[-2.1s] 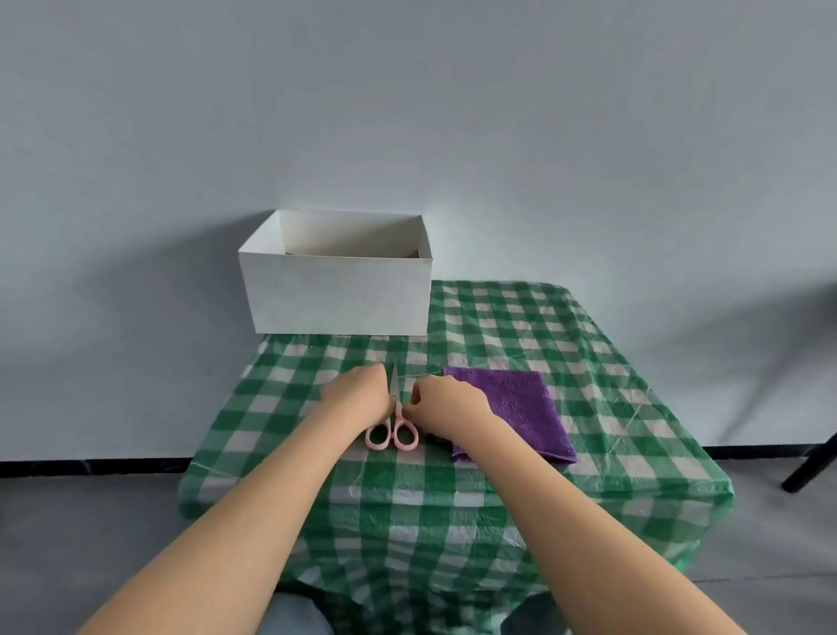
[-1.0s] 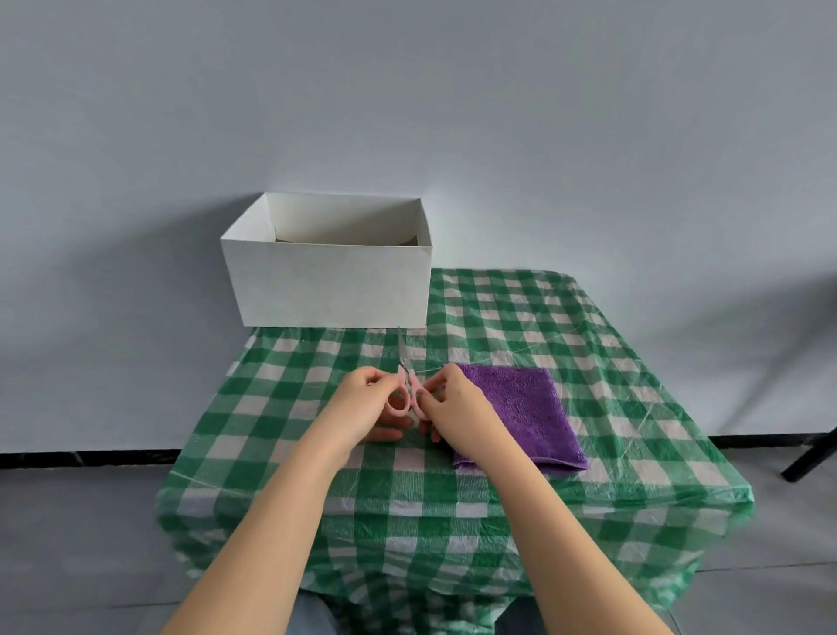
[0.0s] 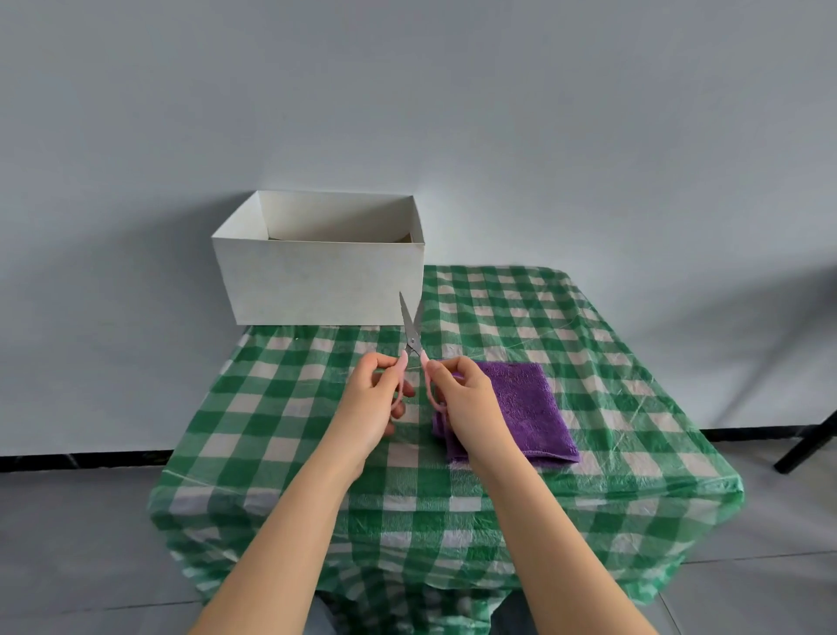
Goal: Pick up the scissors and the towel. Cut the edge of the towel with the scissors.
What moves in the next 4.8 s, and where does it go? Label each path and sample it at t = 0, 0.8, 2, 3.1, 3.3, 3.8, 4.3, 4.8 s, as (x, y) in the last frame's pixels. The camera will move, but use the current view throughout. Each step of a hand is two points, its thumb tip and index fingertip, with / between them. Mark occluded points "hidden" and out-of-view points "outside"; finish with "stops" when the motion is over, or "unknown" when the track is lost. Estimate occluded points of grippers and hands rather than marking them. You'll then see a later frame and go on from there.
pink-handled scissors: (413, 346) (408, 349) (404, 343) (413, 349) (423, 347) (432, 339) (430, 330) (439, 335)
purple towel: (518, 408) (518, 408) (518, 408) (518, 408) (502, 409) (481, 400) (455, 397) (458, 399)
left hand: (406, 352)/(407, 367) (361, 338)/(378, 350) (347, 327)/(382, 347) (365, 318)/(388, 341) (376, 320)/(399, 338) (390, 319)/(417, 336) (375, 303)/(408, 324) (402, 307)/(421, 336)
right hand: (427, 356)/(428, 377) (413, 365)/(414, 385) (388, 367)/(393, 379) (535, 364)/(553, 353) (520, 374)/(542, 389) (483, 333)/(488, 335) (451, 334)/(443, 338) (450, 329)/(448, 335)

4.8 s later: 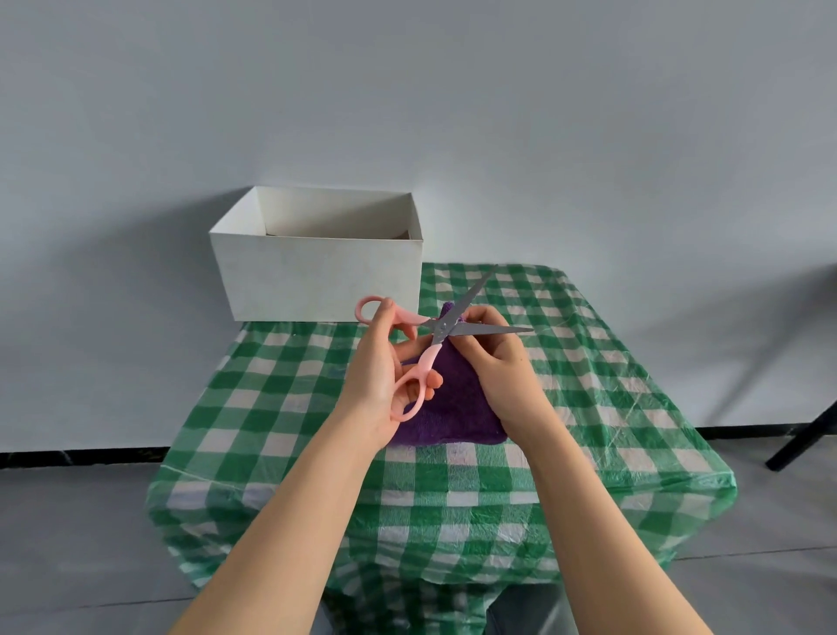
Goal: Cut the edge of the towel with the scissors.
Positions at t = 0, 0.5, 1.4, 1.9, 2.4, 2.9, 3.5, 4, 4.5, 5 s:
pink-handled scissors: (438, 331) (425, 324) (394, 324) (395, 328) (397, 330) (399, 330) (402, 338) (397, 340) stops
purple towel: (458, 393) (456, 372) (519, 378) (520, 388) (521, 391) (518, 400) stops
left hand: (401, 303)/(420, 332) (383, 294)/(406, 319) (354, 293)/(378, 313) (349, 301)/(377, 322) (344, 302)/(371, 320) (348, 300)/(375, 322) (349, 315)/(378, 336) (344, 319)/(374, 338) (347, 313)/(379, 334) (351, 314)/(385, 334)
right hand: (448, 325)/(446, 332) (478, 308)/(478, 312) (425, 346)/(416, 327) (427, 351)/(419, 333) (430, 349)/(424, 334) (430, 351)/(422, 339) (423, 361)/(416, 348) (420, 360)/(413, 346) (420, 358)/(414, 343) (423, 353)/(416, 341)

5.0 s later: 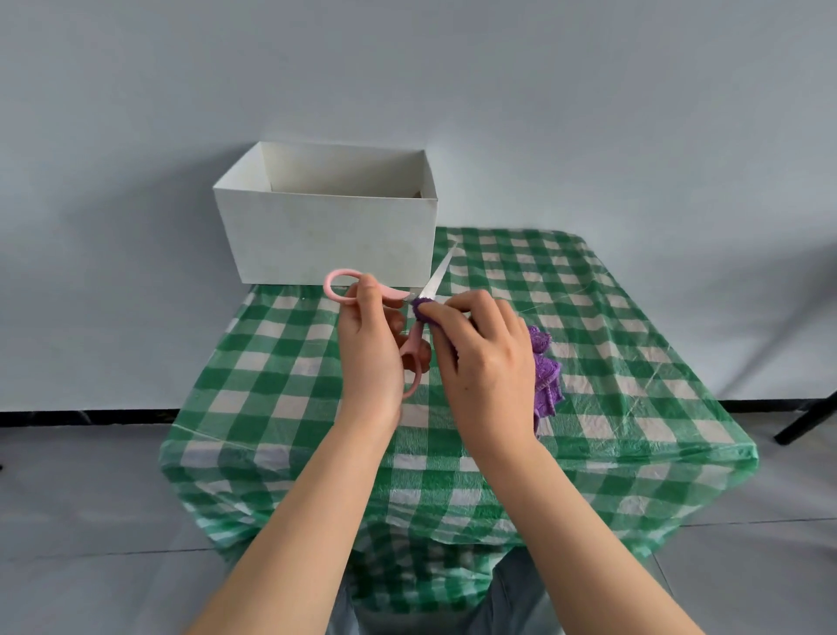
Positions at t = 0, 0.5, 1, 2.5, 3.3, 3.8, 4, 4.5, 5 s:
pink-handled scissors: (409, 296) (415, 307) (405, 306) (417, 302) (419, 300) (417, 299) (418, 303) (423, 303) (432, 311)
purple towel: (543, 368) (545, 365) (543, 368) (548, 374) (554, 368) (555, 367) (565, 360) (569, 356) (577, 354)
left hand: (363, 273)/(399, 296) (371, 275)/(399, 296) (369, 278)/(399, 303) (364, 272)/(395, 302) (364, 268)/(396, 298) (365, 270)/(395, 298) (372, 272)/(401, 300) (379, 272)/(409, 300) (385, 276)/(416, 303)
right hand: (439, 316)/(432, 303) (447, 308)/(439, 292) (441, 320)/(432, 304) (444, 325)/(436, 310) (444, 322)/(435, 311) (448, 320)/(439, 309) (461, 311)/(452, 302) (464, 309)/(453, 298) (469, 304)/(461, 295)

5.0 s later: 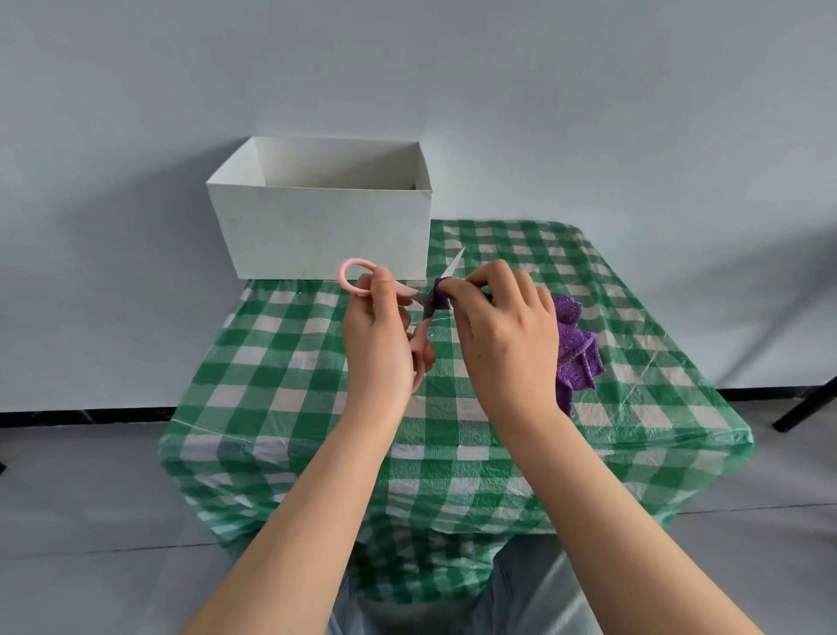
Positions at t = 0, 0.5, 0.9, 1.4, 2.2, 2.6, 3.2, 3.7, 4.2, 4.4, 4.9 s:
pink-handled scissors: (426, 301) (426, 309) (415, 309) (408, 306) (411, 296) (414, 300) (409, 310) (409, 309) (412, 305) (417, 317) (406, 311)
purple towel: (572, 342) (592, 305) (573, 295) (568, 304) (581, 310) (571, 313) (573, 294) (577, 292) (582, 312) (585, 319) (558, 312)
left hand: (379, 267)/(410, 294) (373, 275)/(403, 303) (378, 275)/(403, 307) (370, 272)/(398, 304) (363, 264)/(394, 293) (368, 268)/(393, 291) (370, 275)/(393, 306) (374, 277)/(395, 305) (378, 275)/(398, 299) (366, 280)/(388, 300) (358, 277)/(384, 299)
right hand: (464, 294)/(455, 285) (474, 289)/(463, 278) (462, 299)/(444, 294) (448, 304)/(438, 301) (458, 295)/(445, 287) (448, 309)/(434, 302) (455, 308)/(436, 306) (454, 303)/(438, 304) (459, 298)/(446, 301) (473, 291)/(453, 286) (455, 290)/(437, 279)

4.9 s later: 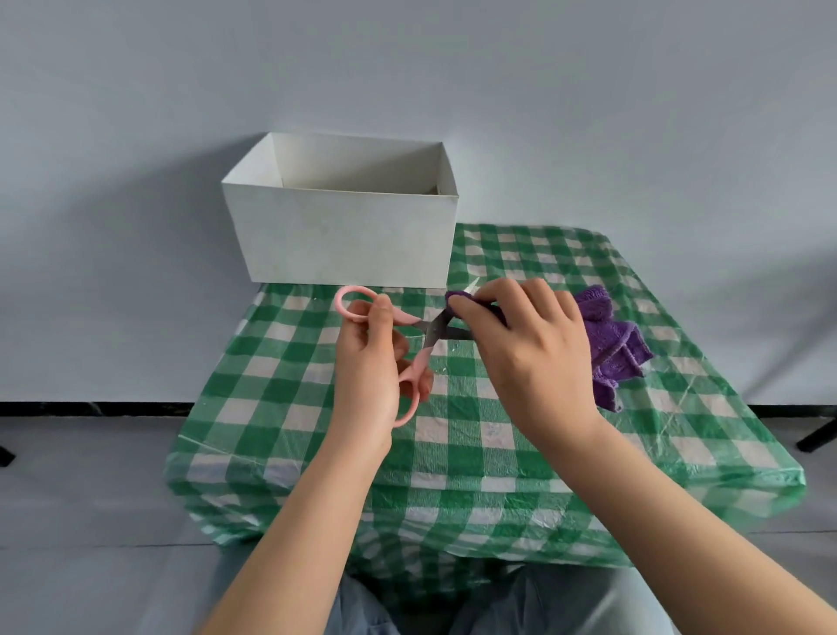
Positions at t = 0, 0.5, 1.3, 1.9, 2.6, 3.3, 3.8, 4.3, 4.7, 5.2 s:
pink-handled scissors: (433, 330) (431, 322) (426, 324) (420, 321) (423, 330) (412, 324) (412, 330) (423, 337) (433, 339) (429, 340)
purple towel: (603, 339) (595, 350) (586, 389) (572, 407) (573, 400) (578, 359) (584, 352) (602, 310) (623, 304) (631, 307)
left hand: (383, 292)/(409, 315) (380, 287)/(401, 308) (378, 295)/(399, 325) (369, 293)/(391, 324) (365, 300)/(388, 327) (362, 296)/(385, 325) (366, 301)/(392, 328) (374, 300)/(402, 332) stops
right hand: (487, 309)/(467, 297) (476, 312)/(462, 296) (470, 340)/(458, 320) (462, 345)/(448, 324) (457, 352)/(444, 338) (453, 333)/(438, 325) (454, 336)/(439, 330) (473, 320)/(452, 315) (490, 307)/(469, 297) (498, 303)/(476, 291)

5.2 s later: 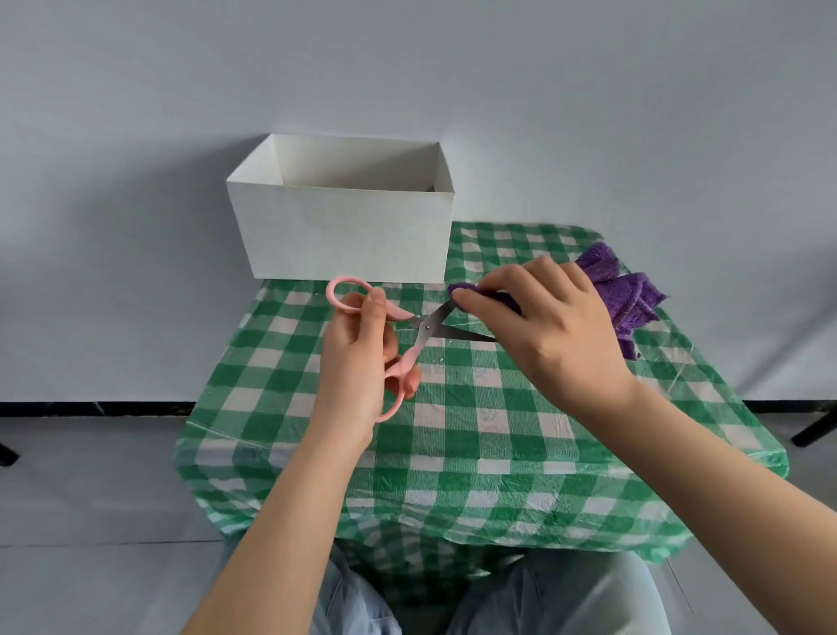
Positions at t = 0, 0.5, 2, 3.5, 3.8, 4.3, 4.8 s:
purple towel: (616, 292) (620, 293) (624, 285) (644, 257) (617, 266) (617, 275) (603, 273)
right hand: (491, 291)/(470, 280) (499, 285)/(478, 272) (499, 283)/(480, 274) (513, 275)/(498, 267) (500, 287)/(478, 280) (495, 288)/(476, 280) (472, 304)/(455, 291)

